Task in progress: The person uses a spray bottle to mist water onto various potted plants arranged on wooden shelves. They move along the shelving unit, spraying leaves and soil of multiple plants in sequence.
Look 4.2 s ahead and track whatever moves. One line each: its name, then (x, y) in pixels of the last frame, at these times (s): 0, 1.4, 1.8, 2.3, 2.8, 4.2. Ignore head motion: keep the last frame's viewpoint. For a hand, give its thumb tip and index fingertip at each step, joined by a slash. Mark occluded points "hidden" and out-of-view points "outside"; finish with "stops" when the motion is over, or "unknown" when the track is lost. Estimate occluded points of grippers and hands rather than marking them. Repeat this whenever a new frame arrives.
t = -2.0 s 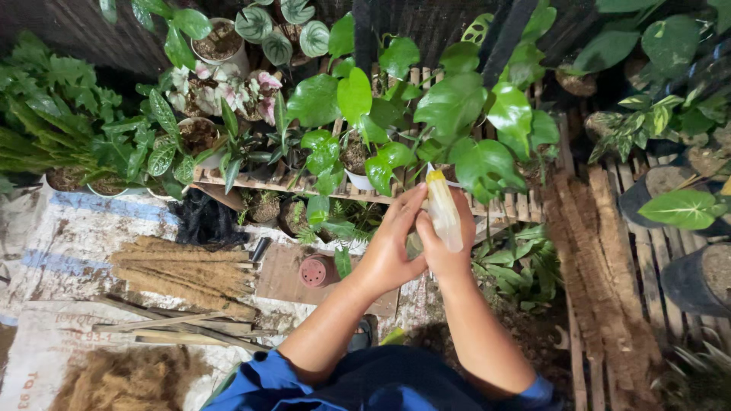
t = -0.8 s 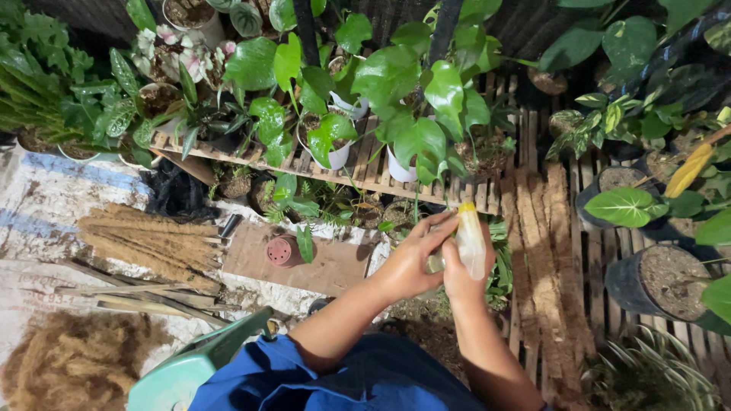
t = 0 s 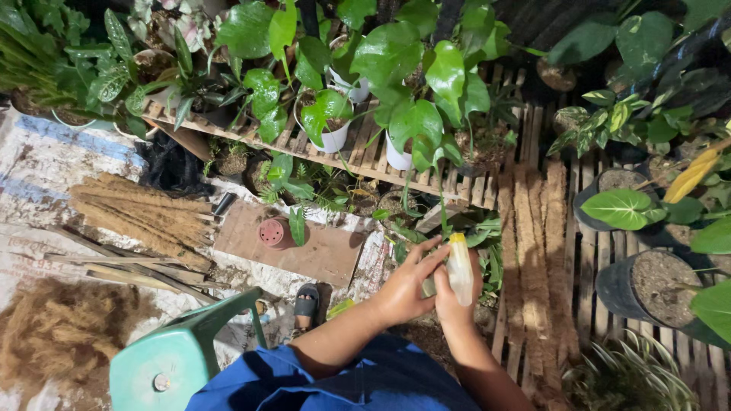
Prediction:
translucent spray bottle with yellow nozzle: (458, 271) (465, 245) (486, 244) (488, 224) (469, 259) (504, 227)
left hand: (439, 296)/(449, 243) (456, 274)/(454, 220) (467, 273)/(478, 221) (469, 254)/(476, 200) (460, 283)/(463, 237) (492, 257)/(491, 194)
right hand: (440, 267)/(453, 246) (448, 246)/(457, 222) (464, 240)/(476, 220) (467, 222)/(480, 205) (451, 258)/(460, 241) (484, 226)/(494, 207)

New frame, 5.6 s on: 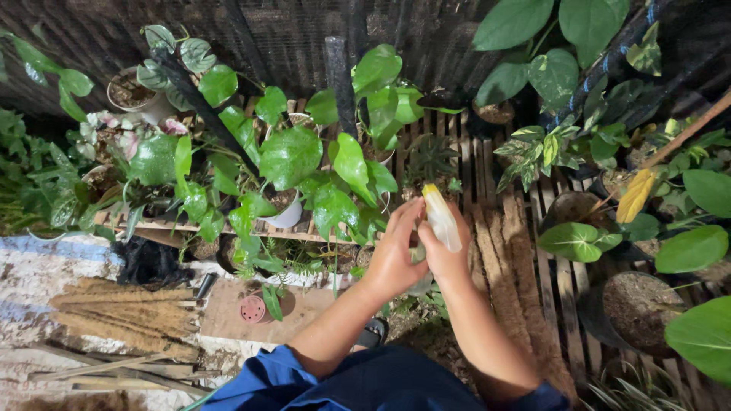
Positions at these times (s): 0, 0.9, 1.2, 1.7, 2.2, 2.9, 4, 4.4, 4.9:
translucent spray bottle with yellow nozzle: (440, 219) (454, 211) (447, 202) (430, 228) (448, 248) (458, 288) (452, 309) (459, 307) (456, 316)
left hand: (432, 256)/(421, 199) (438, 245)/(444, 191) (436, 233)/(434, 179) (429, 258)/(414, 203) (436, 277)/(434, 226) (445, 311)/(449, 269) (441, 337)/(441, 289) (448, 334)/(447, 286) (443, 345)/(444, 298)
right hand: (421, 224)/(428, 202) (436, 212)/(446, 196) (431, 208)/(440, 184) (416, 234)/(419, 213) (431, 252)/(437, 231) (444, 286)/(453, 272) (438, 309)/(448, 292) (443, 306)/(453, 290) (440, 318)/(450, 299)

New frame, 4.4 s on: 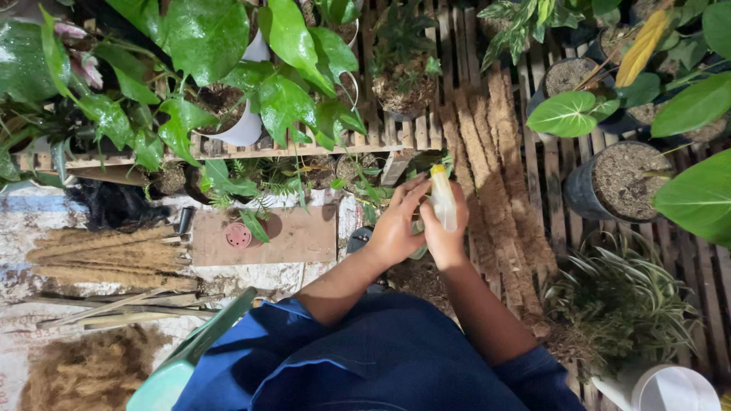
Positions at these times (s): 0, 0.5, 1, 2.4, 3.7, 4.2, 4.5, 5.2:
translucent spray bottle with yellow nozzle: (442, 201) (439, 211) (456, 221) (520, 172) (501, 151) (492, 139) (501, 141) (499, 146)
left hand: (432, 230)/(428, 181) (427, 242)/(425, 194) (432, 252)/(443, 204) (482, 192)/(518, 147) (465, 166)/(496, 125) (462, 162)/(486, 111) (462, 158)/(495, 117) (467, 168)/(497, 120)
right hand: (426, 202)/(435, 185) (423, 216)/(432, 195) (436, 222)/(452, 204) (495, 168)/(512, 159) (480, 146)/(499, 137) (471, 136)/(488, 125) (479, 139)/(495, 132) (480, 143)/(498, 131)

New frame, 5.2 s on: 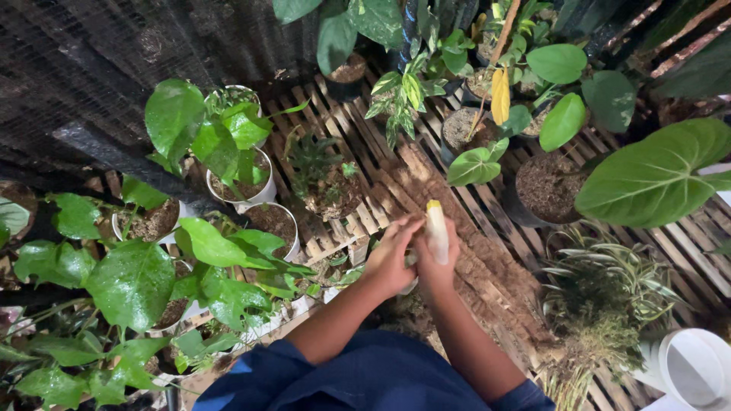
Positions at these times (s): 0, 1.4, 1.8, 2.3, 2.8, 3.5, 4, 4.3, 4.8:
translucent spray bottle with yellow nozzle: (435, 234) (407, 163) (433, 160) (420, 182) (431, 185) (517, 148) (528, 144) (516, 156) (493, 173)
left hand: (419, 265)/(422, 217) (400, 198)/(386, 148) (407, 199)/(414, 146) (407, 216)/(404, 169) (416, 218)/(411, 172) (482, 185)/(501, 120) (502, 181)/(518, 119) (492, 190)/(505, 137) (478, 205)/(483, 160)
right hand: (418, 236)/(428, 219) (388, 167)/(396, 146) (409, 163)/(421, 143) (400, 188)/(408, 171) (411, 189)/(421, 167) (487, 146)/(507, 119) (498, 144)/(518, 116) (489, 160)/(502, 141) (469, 177)/(481, 161)

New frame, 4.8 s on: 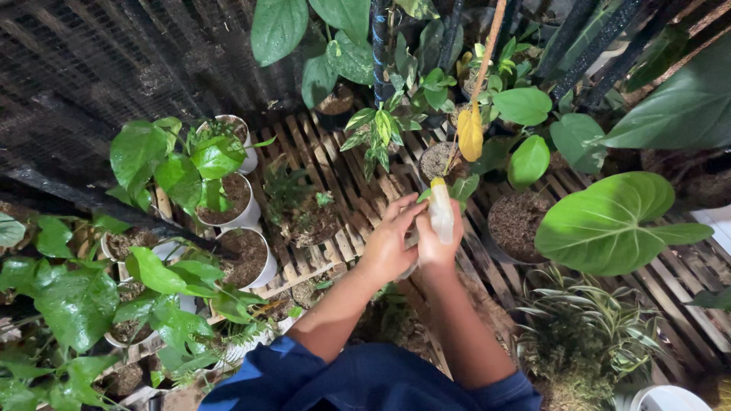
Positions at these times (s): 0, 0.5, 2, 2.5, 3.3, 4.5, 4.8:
translucent spray bottle with yellow nozzle: (440, 213) (438, 215) (459, 224) (455, 231) (468, 269) (463, 284) (473, 260)
left hand: (420, 245)/(425, 202) (421, 250)/(424, 206) (430, 254)/(446, 215) (427, 260)/(442, 220) (437, 288)/(453, 253) (444, 311)/(449, 270) (438, 223)/(445, 210)
right hand: (421, 215)/(433, 201) (421, 217)/(430, 202) (442, 222)/(451, 212) (437, 229)/(447, 216) (448, 263)/(458, 254) (446, 285)/(458, 267) (460, 252)/(470, 240)

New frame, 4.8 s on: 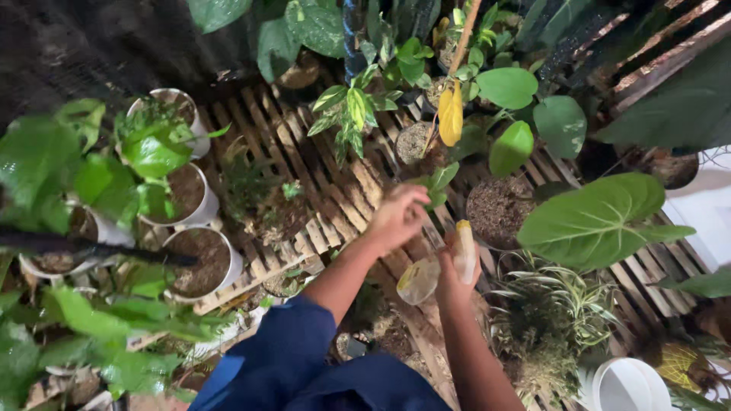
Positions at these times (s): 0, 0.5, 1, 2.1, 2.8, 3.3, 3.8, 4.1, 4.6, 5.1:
translucent spray bottle with yellow nozzle: (456, 258) (445, 253) (448, 259) (456, 250) (426, 306) (472, 306) (487, 342) (555, 378) (557, 389) (516, 348)
left hand: (419, 220)/(427, 206) (447, 145)/(445, 127) (436, 104)/(438, 93) (395, 196)/(390, 181) (413, 305)/(418, 287) (452, 331)/(442, 290) (479, 372)/(470, 308) outside/(535, 340) outside/(549, 358) (514, 403)/(508, 323)
right hand: (442, 251)/(453, 237) (432, 249)/(444, 233) (434, 255)/(448, 239) (440, 248)/(450, 233) (411, 306)/(423, 292) (451, 305)/(464, 292) (471, 330)/(480, 319) (530, 355)/(541, 349) (526, 359)/(538, 353) (488, 330)/(502, 319)

